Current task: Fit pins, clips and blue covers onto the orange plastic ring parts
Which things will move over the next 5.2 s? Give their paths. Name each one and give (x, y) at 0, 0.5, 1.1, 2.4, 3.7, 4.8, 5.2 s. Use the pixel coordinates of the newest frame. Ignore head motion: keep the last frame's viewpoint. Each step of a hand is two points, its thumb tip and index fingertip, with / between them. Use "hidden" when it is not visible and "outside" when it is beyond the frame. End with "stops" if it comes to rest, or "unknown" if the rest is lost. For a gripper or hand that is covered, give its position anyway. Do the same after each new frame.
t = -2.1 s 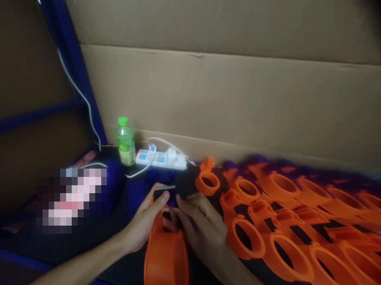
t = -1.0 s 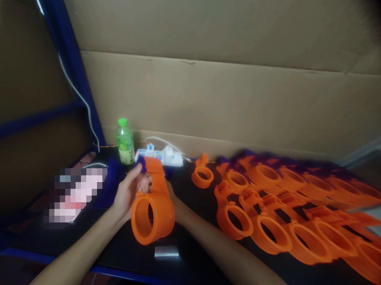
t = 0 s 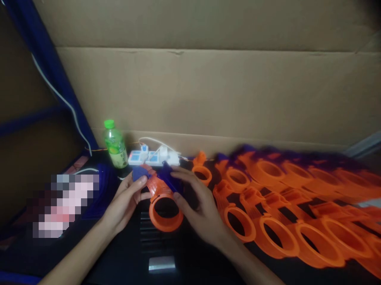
orange plastic ring part: (163, 206) (166, 209) (169, 219) (232, 166) (245, 169) stops
orange plastic ring part: (201, 171) (201, 171) (201, 171) (201, 171) (199, 174) (162, 202) (141, 218)
blue plastic cover: (171, 178) (165, 185) (176, 205) (228, 145) (245, 151) stops
small blue clip: (139, 173) (144, 181) (150, 194) (215, 139) (229, 149) stops
left hand: (147, 176)/(149, 167) (155, 184)/(151, 172) (161, 198)/(157, 176) (149, 178)/(153, 166) (146, 176)/(161, 176) unknown
right hand: (176, 192)/(172, 174) (170, 196)/(164, 180) (172, 189)/(171, 183) (226, 170)/(238, 147) (200, 181)/(199, 184) (178, 277)/(170, 271) (196, 216)/(183, 209)

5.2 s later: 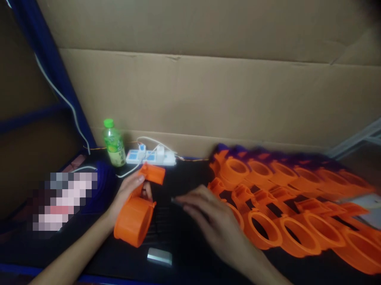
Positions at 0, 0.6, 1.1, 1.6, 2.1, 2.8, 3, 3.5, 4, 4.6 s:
orange plastic ring part: (138, 211) (143, 216) (144, 224) (144, 216) (142, 205) (159, 226) (156, 226) (157, 225) (136, 208) (132, 209)
thin metal blade: (177, 202) (181, 185) (176, 184) (158, 169) (150, 165) (162, 180) (160, 179) (160, 178) (152, 170) (151, 172)
left hand: (144, 175)/(150, 180) (151, 181)/(155, 189) (158, 190)/(162, 187) (150, 179)/(152, 185) (145, 172)/(146, 183) (165, 190)/(164, 185) (164, 189)/(162, 185) (162, 188)/(160, 184) (140, 169)/(145, 175) (138, 169)/(151, 178)
right hand: (188, 208)/(176, 202) (185, 180)/(183, 184) (175, 180)/(175, 184) (166, 170)/(162, 174) (169, 200)/(166, 196) (173, 187)/(168, 180) (170, 189)/(165, 182) (169, 187)/(168, 182) (170, 181)/(163, 171) (167, 183)/(165, 176)

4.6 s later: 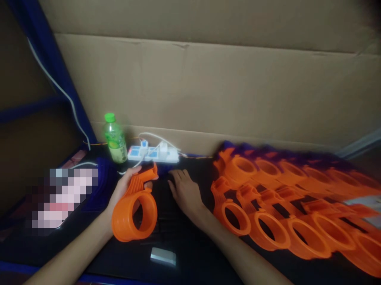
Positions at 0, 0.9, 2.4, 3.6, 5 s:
orange plastic ring part: (136, 208) (145, 217) (143, 235) (146, 206) (161, 203)
small blue clip: (170, 173) (168, 176) (165, 188) (140, 163) (144, 168)
thin metal blade: (155, 169) (154, 171) (161, 179) hidden hidden
left hand: (141, 166)/(154, 175) (152, 173)/(163, 180) (161, 181)/(167, 191) (142, 163)/(149, 166) (150, 170)/(154, 168)
right hand: (171, 180)/(168, 173) (174, 188)/(166, 182) (172, 198)/(168, 183) (95, 164)/(99, 159) (172, 173)/(166, 167)

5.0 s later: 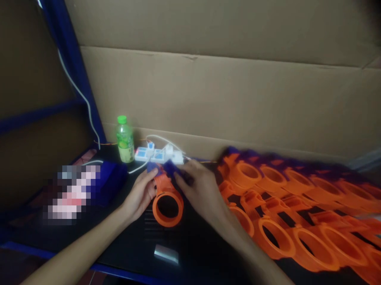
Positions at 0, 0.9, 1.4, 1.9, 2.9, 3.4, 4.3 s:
orange plastic ring part: (167, 201) (168, 204) (169, 205) (167, 208) (162, 198) (205, 169) (209, 172)
blue plastic cover: (173, 173) (174, 183) (171, 183) (176, 194) (162, 176) (206, 157) (210, 159)
small blue clip: (152, 168) (153, 173) (151, 174) (153, 183) (147, 171) (199, 152) (201, 155)
left hand: (158, 169)/(161, 168) (163, 176)/(161, 170) (160, 177)/(158, 167) (166, 187)/(163, 169) (159, 171)/(155, 166) (158, 171)/(160, 164) (147, 166)/(152, 168)
right hand: (178, 173)/(173, 167) (172, 188)/(169, 181) (170, 190)/(172, 184) (176, 180)/(172, 176) (162, 212)/(168, 174) (204, 169)/(213, 158) (169, 224)/(171, 221)

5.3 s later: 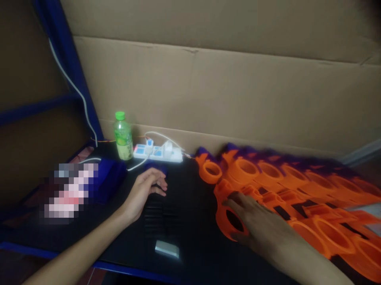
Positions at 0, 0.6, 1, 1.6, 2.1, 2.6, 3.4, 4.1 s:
orange plastic ring part: (231, 215) (152, 204) (170, 204) (160, 213) (159, 223) (160, 226) (159, 228) (161, 227)
thin metal blade: hidden hidden hidden (182, 238) (196, 185) (193, 188) (192, 190) (195, 188)
left hand: (161, 173)/(165, 176) (153, 161)/(162, 163) (159, 166)/(167, 166) (166, 174)/(170, 171) (172, 183)/(177, 175) (173, 185)/(178, 179) (175, 189)/(177, 186) (176, 190)/(179, 185)
right hand: (237, 226)/(223, 201) (183, 243)/(179, 214) (182, 259)/(171, 249) (197, 236)/(192, 239) (202, 184)/(202, 190) stops

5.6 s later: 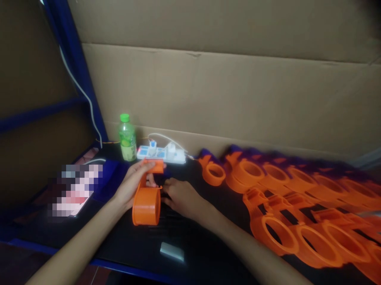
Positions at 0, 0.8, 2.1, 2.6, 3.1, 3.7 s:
orange plastic ring part: (147, 199) (158, 206) (152, 202) (152, 199) stops
small blue clip: hidden hidden hidden hidden (166, 169) (158, 162)
left hand: (156, 163)/(160, 162) (165, 169)/(164, 170) (154, 163)/(154, 171) (151, 161)/(154, 166) (149, 161)/(152, 167) (151, 161)/(151, 169)
right hand: (163, 198)/(162, 194) (169, 171)/(162, 168) (113, 157)/(114, 157) (126, 143)/(131, 141) (166, 175)/(162, 164) (161, 165)/(157, 158)

